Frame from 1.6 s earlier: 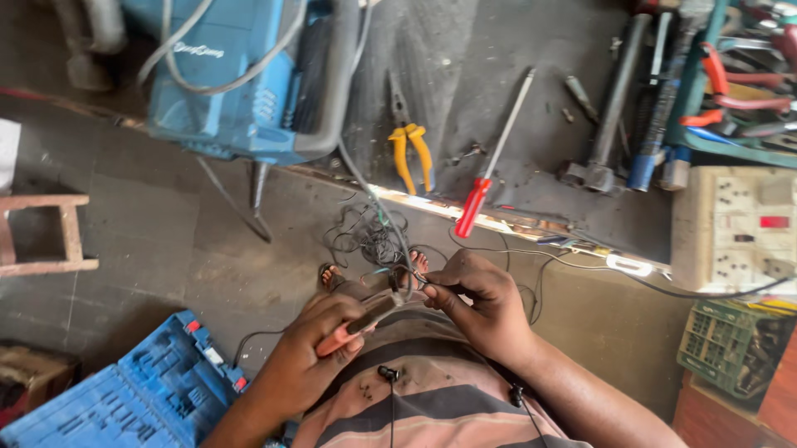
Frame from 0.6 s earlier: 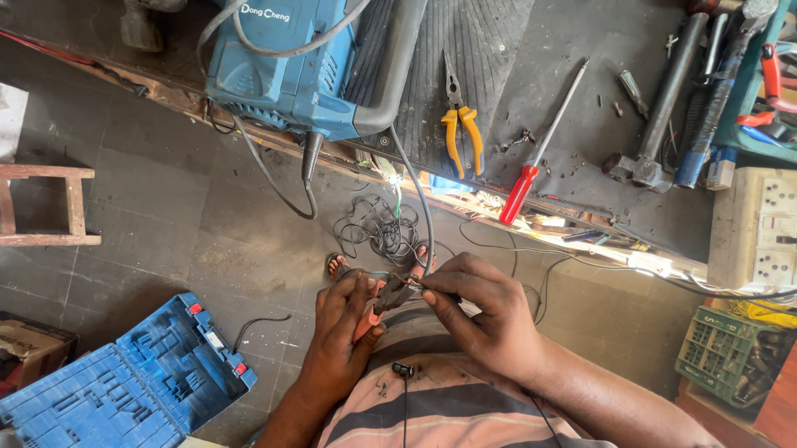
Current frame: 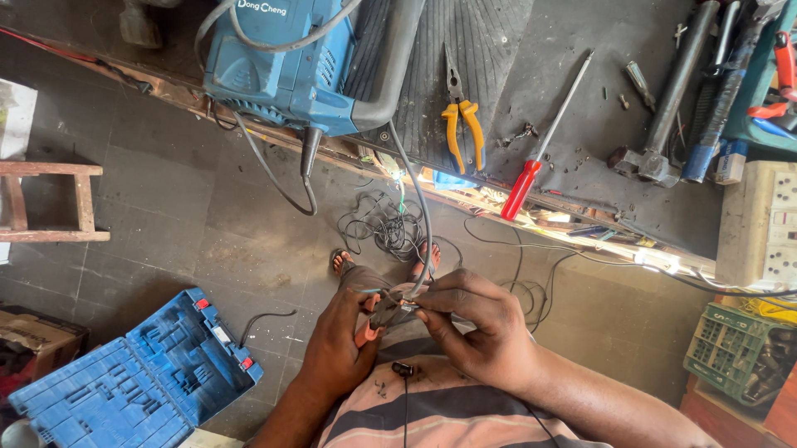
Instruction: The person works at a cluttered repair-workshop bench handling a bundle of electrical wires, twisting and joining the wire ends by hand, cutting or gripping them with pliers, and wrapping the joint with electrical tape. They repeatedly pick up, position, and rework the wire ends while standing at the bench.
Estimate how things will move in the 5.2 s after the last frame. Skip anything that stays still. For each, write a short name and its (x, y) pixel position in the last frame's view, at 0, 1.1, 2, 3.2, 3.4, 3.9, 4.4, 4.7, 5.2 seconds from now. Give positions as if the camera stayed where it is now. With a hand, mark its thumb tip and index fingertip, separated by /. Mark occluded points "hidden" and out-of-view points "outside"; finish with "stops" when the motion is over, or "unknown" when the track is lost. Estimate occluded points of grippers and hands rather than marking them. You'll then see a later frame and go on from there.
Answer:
pink-handled combination pliers: (380, 316) (395, 283) (469, 125) (560, 34) stops
grey power cord with spliced wire ends: (425, 274) (430, 239) (482, 247) (387, 228) (385, 222) (383, 256) (374, 251) (365, 244) (362, 250)
left hand: (377, 325)/(373, 296) (398, 307)/(395, 277) (483, 165)/(472, 125) (381, 231)/(375, 208) (378, 230)/(385, 211) (360, 251)/(370, 244) (359, 275)/(361, 256) (350, 265)/(354, 250) (353, 266)/(357, 256)
right hand: (424, 314)/(419, 300) (435, 264)/(431, 249) (536, 246)/(534, 240) (406, 236)/(404, 208) (413, 247)/(405, 219) (405, 275)/(404, 280) (393, 278)/(391, 281) (387, 271)/(386, 262) (383, 276)/(386, 264)

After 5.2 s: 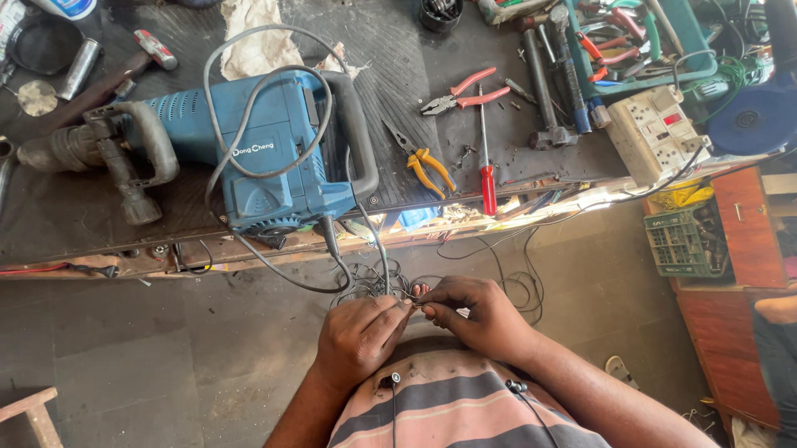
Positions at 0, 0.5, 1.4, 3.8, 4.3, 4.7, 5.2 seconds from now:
grey power cord with spliced wire ends: (403, 300) (409, 302) (406, 295) hidden (394, 244) (409, 238) (407, 251)
left hand: (405, 314)/(407, 303) (416, 336)/(394, 265) (338, 286)/(337, 284) unknown
right hand: (427, 312)/(424, 303) (440, 312)/(436, 317) (454, 295)/(449, 303) unknown

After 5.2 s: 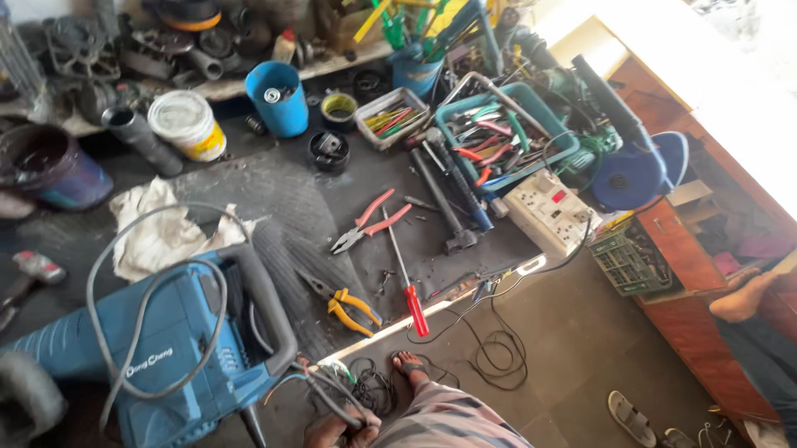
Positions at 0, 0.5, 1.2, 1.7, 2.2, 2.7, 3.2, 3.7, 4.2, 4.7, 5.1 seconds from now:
grey power cord with spliced wire ends: (342, 404) (369, 406) (396, 352) (373, 403) (389, 408) (415, 374) (428, 353) (428, 343) hidden hidden hidden
left hand: (386, 410)/(378, 404) (389, 415)/(382, 403) (408, 380)/(395, 368) (387, 419)/(384, 402) (386, 405)/(369, 373) (416, 378)/(413, 367) (428, 363)/(422, 356) (434, 334)/(424, 329) (429, 311)/(411, 301) (498, 167)/(498, 170) (501, 163)/(496, 169)
right hand: (591, 430)/(602, 422) (416, 400)/(402, 390) (438, 329)/(436, 333) (438, 350)/(430, 352) (419, 392)/(410, 389) (454, 363)/(442, 360) (460, 347)/(452, 342) (448, 333)/(442, 331) (435, 311)/(425, 308) (441, 290)/(424, 279) (433, 285)/(425, 282)

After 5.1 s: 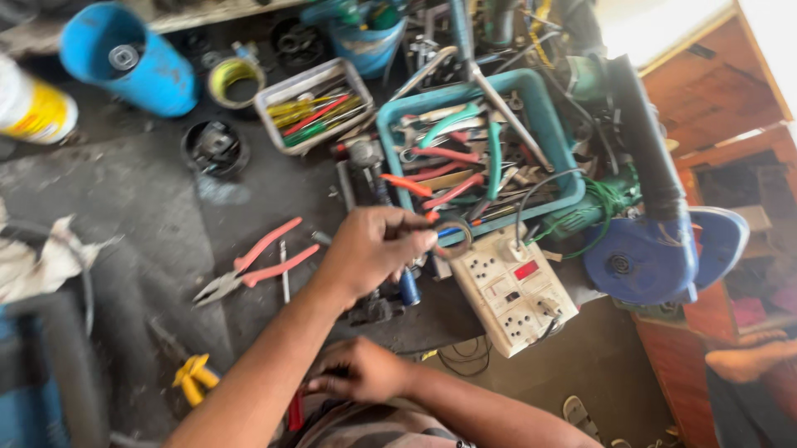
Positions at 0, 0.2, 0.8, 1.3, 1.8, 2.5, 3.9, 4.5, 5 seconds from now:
roll of black electrical tape: (451, 236) (388, 301) outside outside outside outside outside outside outside
left hand: (431, 239)/(431, 234) (359, 315)/(372, 306) outside outside outside outside outside outside outside
right hand: (305, 386)/(299, 376) (319, 370)/(302, 354) outside outside outside outside outside outside outside

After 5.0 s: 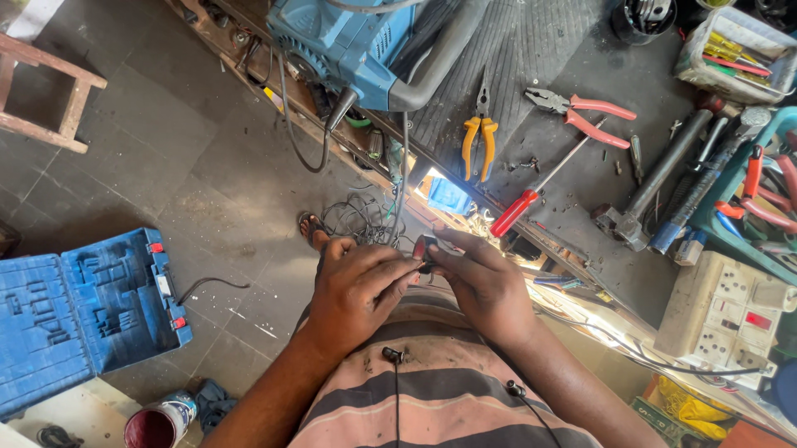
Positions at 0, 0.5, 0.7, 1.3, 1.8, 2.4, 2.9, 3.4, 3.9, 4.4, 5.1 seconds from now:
roll of black electrical tape: (425, 253) (422, 291) (420, 295) (400, 266) (425, 295) (409, 261) (421, 256) (409, 259) (434, 251) (425, 252) (441, 274)
grey power cord with spliced wire ends: (397, 234) (408, 231) (402, 234) (406, 223) (397, 242) (406, 229) (415, 219) (420, 231) (429, 218) (429, 222) (430, 235)
left hand: (413, 280)/(416, 262) (411, 299)/(423, 261) (413, 306)/(425, 269) (410, 255)/(406, 240) (410, 291)/(430, 273) (391, 250)/(401, 231) (413, 256)/(421, 233) (435, 285)/(411, 227) (431, 268)/(425, 230) (433, 282)/(412, 217) (431, 270)/(439, 249)
right hand: (439, 273)/(435, 249) (437, 270)/(434, 269) (435, 268)/(434, 270) (424, 290)/(429, 279) (434, 266)/(433, 271) (423, 280)/(435, 277) (435, 261)/(444, 258) (435, 262)/(441, 253) (446, 258)/(453, 255) (439, 262)/(448, 255) (449, 252)/(457, 248)

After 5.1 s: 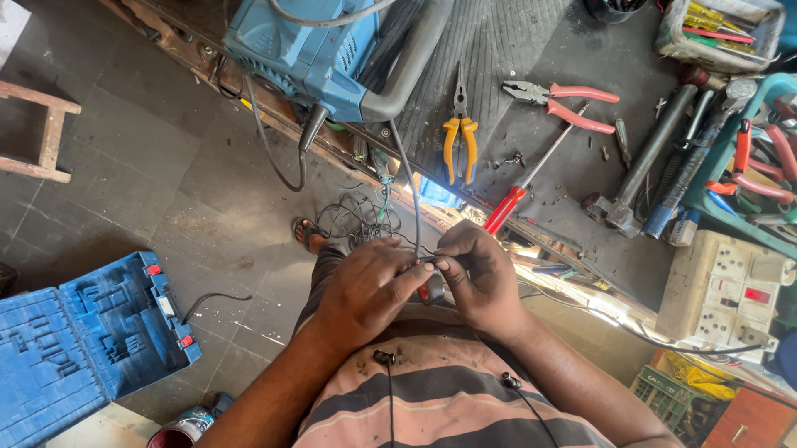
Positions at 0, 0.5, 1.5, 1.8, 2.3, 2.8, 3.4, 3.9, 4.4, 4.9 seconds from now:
roll of black electrical tape: (431, 287) (406, 255) (404, 258) (404, 255) (418, 302) (396, 294) (412, 278) (390, 285) (408, 269) (399, 282)
grey power cord with spliced wire ends: (417, 248) (412, 230) (402, 216) (398, 213) (398, 242) (402, 242) (404, 234) (397, 239) (396, 219) (404, 244)
left hand: (422, 281)/(426, 264) (410, 265)/(399, 231) (429, 262)/(417, 231) (417, 278)/(404, 206) (412, 295)/(409, 270) (427, 322)/(400, 261) (425, 299)/(416, 252) (407, 316)/(386, 259) (416, 281)/(402, 232) (398, 299)/(380, 259)
right hand: (438, 262)/(446, 257) (427, 284)/(436, 282) (425, 278)/(435, 274) (424, 283)/(430, 255) (433, 279)/(430, 275) (421, 279)/(427, 278) (431, 267)/(437, 262) (426, 272)/(432, 265) (426, 266)/(436, 264) (428, 275)/(436, 267)

